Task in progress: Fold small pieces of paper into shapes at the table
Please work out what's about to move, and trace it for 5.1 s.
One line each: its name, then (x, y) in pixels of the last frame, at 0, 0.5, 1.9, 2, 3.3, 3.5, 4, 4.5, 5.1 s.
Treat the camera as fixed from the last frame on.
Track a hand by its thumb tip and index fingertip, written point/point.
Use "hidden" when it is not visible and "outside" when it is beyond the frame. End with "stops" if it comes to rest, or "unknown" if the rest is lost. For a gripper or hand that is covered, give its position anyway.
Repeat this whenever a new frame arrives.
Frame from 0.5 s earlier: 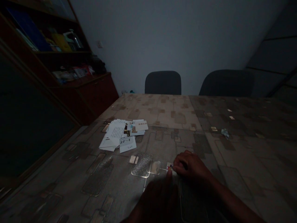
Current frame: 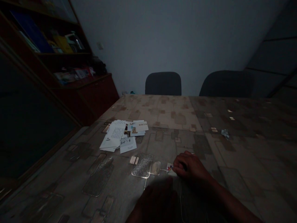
left hand: (172, 209)/(174, 194) (164, 188)/(171, 179) (162, 182)/(172, 175) (161, 181)/(172, 174) (173, 211)/(178, 196) (178, 213)/(179, 197) (178, 208)/(177, 187) (170, 198)/(174, 188) (175, 205)/(174, 188)
right hand: (175, 169)/(176, 170) (175, 172)/(176, 173) (177, 172)/(176, 173) (177, 172)/(176, 173) (176, 172)/(176, 173) (177, 171)/(177, 172) (177, 171)/(177, 172) (180, 168)/(178, 172) (183, 175)/(174, 175)

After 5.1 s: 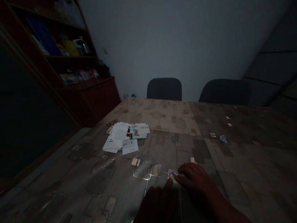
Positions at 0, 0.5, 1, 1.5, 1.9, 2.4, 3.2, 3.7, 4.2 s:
left hand: (175, 207)/(174, 191) (160, 188)/(168, 179) (165, 190)/(169, 176) (165, 188)/(169, 177) (165, 187)/(169, 178) (165, 190)/(168, 180) (166, 189)/(167, 183) (166, 190)/(167, 183) (161, 189)/(167, 179)
right hand: (183, 178)/(174, 177) (178, 176)/(174, 178) (175, 174)/(174, 172) (174, 173)/(172, 170) (176, 173)/(173, 174) (178, 178)/(170, 178) (177, 178)/(172, 175) (178, 175)/(175, 176) (176, 172)/(175, 174)

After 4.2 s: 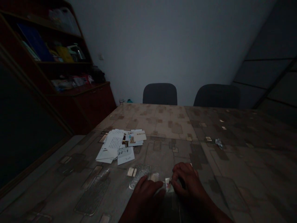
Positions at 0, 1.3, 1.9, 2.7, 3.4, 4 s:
left hand: (159, 200)/(166, 190) (168, 186)/(159, 197) (165, 189)/(157, 196) (158, 179)/(158, 185) (161, 181)/(162, 192) (161, 191)/(163, 196)
right hand: (175, 181)/(173, 183) (171, 182)/(174, 188) (170, 185)/(173, 192) (173, 180)/(175, 185) (173, 181)/(172, 186) (173, 185)/(173, 192)

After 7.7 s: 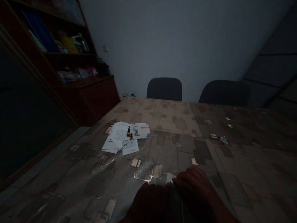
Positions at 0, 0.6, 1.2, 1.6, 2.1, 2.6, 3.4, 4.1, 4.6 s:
left hand: (171, 217)/(170, 186) (169, 218)/(170, 186) (169, 217)/(169, 186) (169, 218)/(168, 185) (167, 215)/(167, 185) (160, 206)/(164, 185) (160, 204)/(163, 186) (160, 204)/(164, 186) (160, 200)/(164, 186)
right hand: (180, 184)/(173, 183) (175, 178)/(175, 181) (176, 179)/(176, 181) (176, 179)/(177, 179) (176, 181)/(173, 186) (179, 188)/(172, 184) (183, 189)/(172, 181) (182, 190)/(172, 185) (172, 183)/(171, 174)

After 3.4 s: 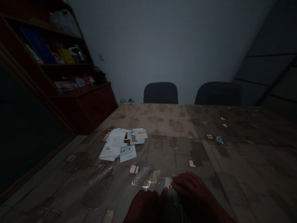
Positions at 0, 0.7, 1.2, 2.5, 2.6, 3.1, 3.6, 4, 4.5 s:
small white paper with colorful print: (168, 183) (169, 182) (169, 183) (166, 173) (166, 174) (167, 182) (165, 185) (165, 187) (165, 188)
left hand: (160, 211)/(163, 191) (160, 211)/(164, 191) (160, 206)/(164, 192) (168, 172)/(162, 180) (168, 173)/(162, 181) (162, 186)/(159, 191) (156, 190)/(163, 190) (154, 201)/(166, 192) (152, 202)/(168, 194)
right hand: (182, 193)/(170, 186) (181, 194)/(170, 190) (171, 188)/(170, 178) (169, 175)/(172, 178) (169, 175)/(172, 179) (174, 178)/(172, 181) (173, 184)/(169, 187) (173, 187)/(172, 194) (171, 189)/(172, 195)

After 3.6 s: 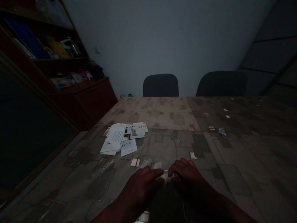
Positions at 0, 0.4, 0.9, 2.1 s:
left hand: (158, 182)/(164, 181) (156, 191)/(167, 183) (153, 193)/(169, 186) (152, 195)/(169, 185)
right hand: (174, 176)/(170, 178) (174, 179)/(173, 184) (172, 180)/(173, 185) (174, 177)/(172, 179)

